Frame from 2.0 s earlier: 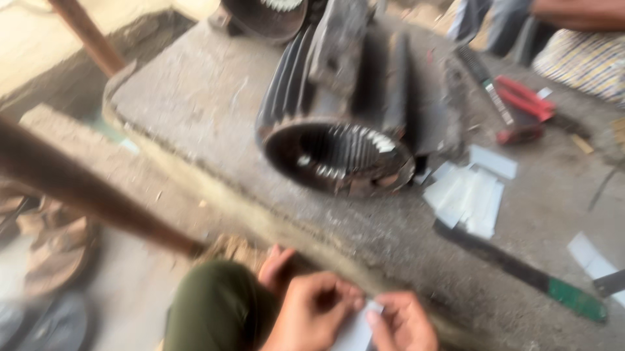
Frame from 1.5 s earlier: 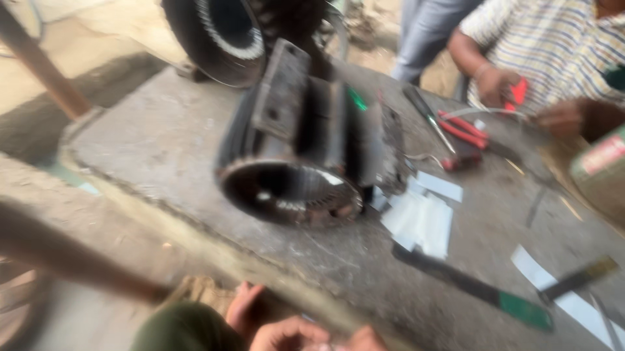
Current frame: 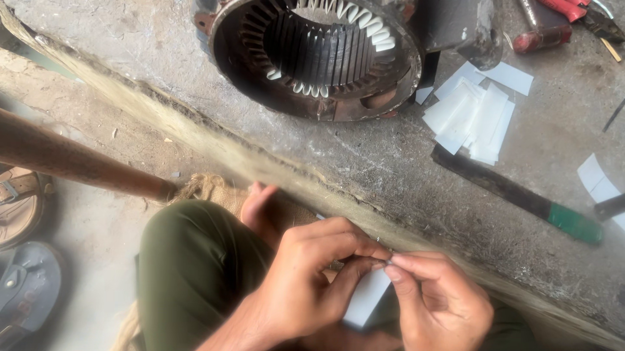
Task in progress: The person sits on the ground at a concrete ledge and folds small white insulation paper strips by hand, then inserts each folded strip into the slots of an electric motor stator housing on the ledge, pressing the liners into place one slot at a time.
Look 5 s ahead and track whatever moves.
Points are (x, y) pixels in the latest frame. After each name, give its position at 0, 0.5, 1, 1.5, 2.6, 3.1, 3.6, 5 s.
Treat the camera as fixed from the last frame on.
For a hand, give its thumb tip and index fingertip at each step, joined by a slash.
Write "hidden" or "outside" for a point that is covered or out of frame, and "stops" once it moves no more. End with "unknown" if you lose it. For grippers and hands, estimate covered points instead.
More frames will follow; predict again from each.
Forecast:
white insulation paper strip: (368, 295) (375, 293) (380, 293) (379, 281) (354, 285) (347, 269) (341, 256) (378, 276)
left hand: (369, 266)/(385, 253) (383, 273)/(392, 252) (384, 260)/(391, 253) (378, 259)/(385, 247) (359, 238)/(365, 228) unknown
right hand: (391, 270)/(396, 261) (405, 264)/(411, 258) (405, 264)/(413, 258) (403, 271)/(409, 257) (476, 306)/(474, 295) outside (392, 289)/(393, 284) (396, 262)/(401, 255)

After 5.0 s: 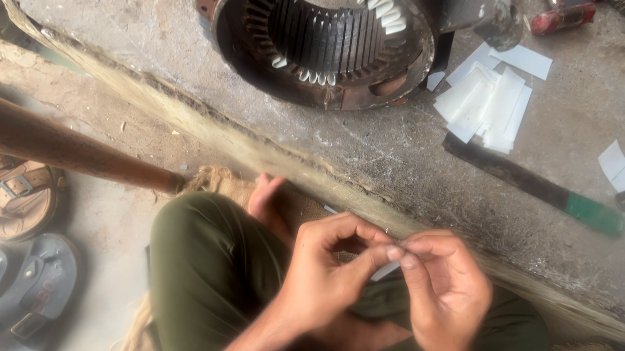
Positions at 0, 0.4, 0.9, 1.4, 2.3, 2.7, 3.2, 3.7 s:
white insulation paper strip: (387, 267) (393, 267) (404, 270) (419, 288) (419, 276) (416, 277) (415, 269) (397, 272)
left hand: (392, 252)/(388, 244) (389, 260)/(397, 249) (388, 278)/(394, 258) (401, 295)/(405, 282) (395, 287)/(399, 272) (396, 289)/(402, 274) (392, 288)/(397, 269) (391, 272)/(395, 257)
right hand: (406, 254)/(411, 246) (411, 260)/(418, 252) (422, 272)/(413, 264) (430, 282)/(422, 281) (434, 277)/(424, 272) (427, 274)/(421, 271) (428, 270)/(420, 267) (412, 272)/(413, 263)

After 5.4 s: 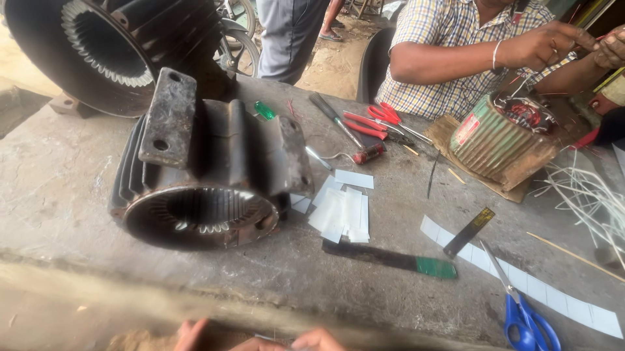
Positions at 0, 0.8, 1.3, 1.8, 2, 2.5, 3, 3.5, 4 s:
left hand: (213, 317)/(211, 315) (210, 310)/(207, 307) (261, 346)/(260, 342) outside outside outside outside outside outside

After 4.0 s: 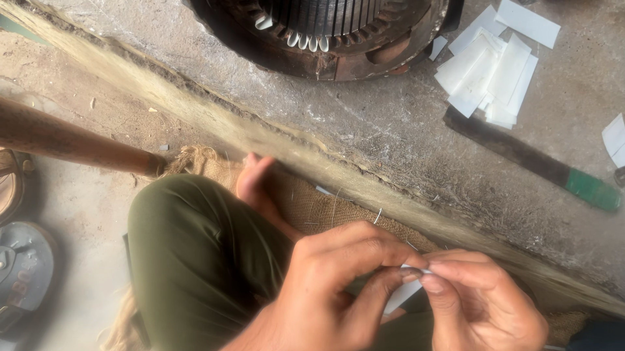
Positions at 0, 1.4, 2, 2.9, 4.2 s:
white insulation paper strip: (404, 291) (410, 281) (407, 281) (401, 284) (402, 275)
left hand: (400, 278)/(413, 261) (406, 257)/(410, 242) (406, 260)/(415, 239) (403, 268)/(411, 243) (399, 259)/(400, 238)
right hand: (431, 270)/(437, 264) (433, 257)/(437, 251) (433, 254)/(441, 253) (426, 254)/(434, 257) (433, 254)/(439, 256)

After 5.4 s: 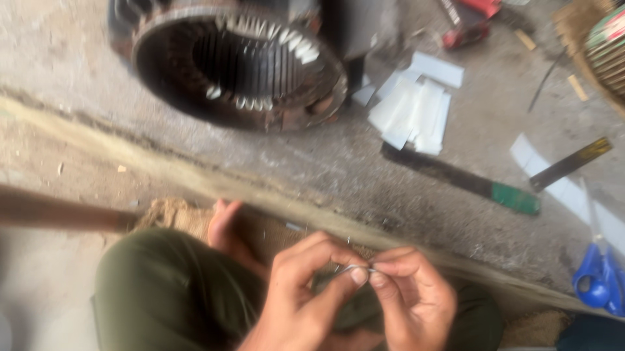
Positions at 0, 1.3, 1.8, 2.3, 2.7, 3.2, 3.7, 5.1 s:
white insulation paper strip: (359, 270) hidden hidden (371, 162) (348, 171) (349, 172) (354, 171) (357, 172)
flat metal blade with green taped handle: (460, 178) (459, 178) (461, 178) (489, 202) (500, 212) (488, 207) (468, 197) (460, 188)
left hand: (371, 295)/(355, 270) (354, 200)/(365, 195) (349, 193)/(361, 188) (362, 184)/(380, 169) (346, 202)/(358, 193) (363, 241)/(374, 188) (362, 250)/(381, 183) (370, 250)/(382, 184)
right hand: (373, 273)/(379, 271) (406, 168)/(417, 147) (405, 166)/(408, 135) (415, 180)/(412, 169) (421, 202)/(420, 194) (411, 193)/(413, 186) (399, 181)/(400, 173) (396, 165)/(396, 154)

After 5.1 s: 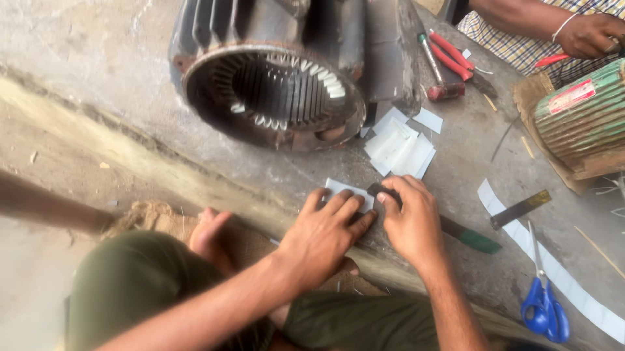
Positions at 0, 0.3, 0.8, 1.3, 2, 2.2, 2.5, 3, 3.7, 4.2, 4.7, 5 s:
flat metal blade with green taped handle: (437, 220) (435, 219) (434, 224) (437, 228) (438, 230) (438, 229) (442, 234) (431, 214) (432, 215) (435, 217) (446, 242) (441, 243)
left hand: (355, 270)/(371, 209) (353, 265)/(372, 210) (339, 238)/(357, 205) (339, 233)/(355, 207) (342, 236)/(359, 210) (345, 235)/(361, 208) (351, 252)/(363, 209) (344, 247)/(361, 221) (323, 226)/(340, 218) (317, 210)/(347, 201) (353, 256)/(374, 219) (352, 259)/(375, 219)
right hand: (384, 194)/(385, 184) (382, 193)/(383, 183) (383, 207)/(380, 200) (385, 214)/(380, 205) (387, 214)/(381, 202) (387, 216)/(381, 205) (386, 208)/(386, 199) (391, 186)/(403, 175) outside/(512, 326) (412, 206)/(424, 188) (400, 206)/(395, 191) (390, 208)/(391, 198)

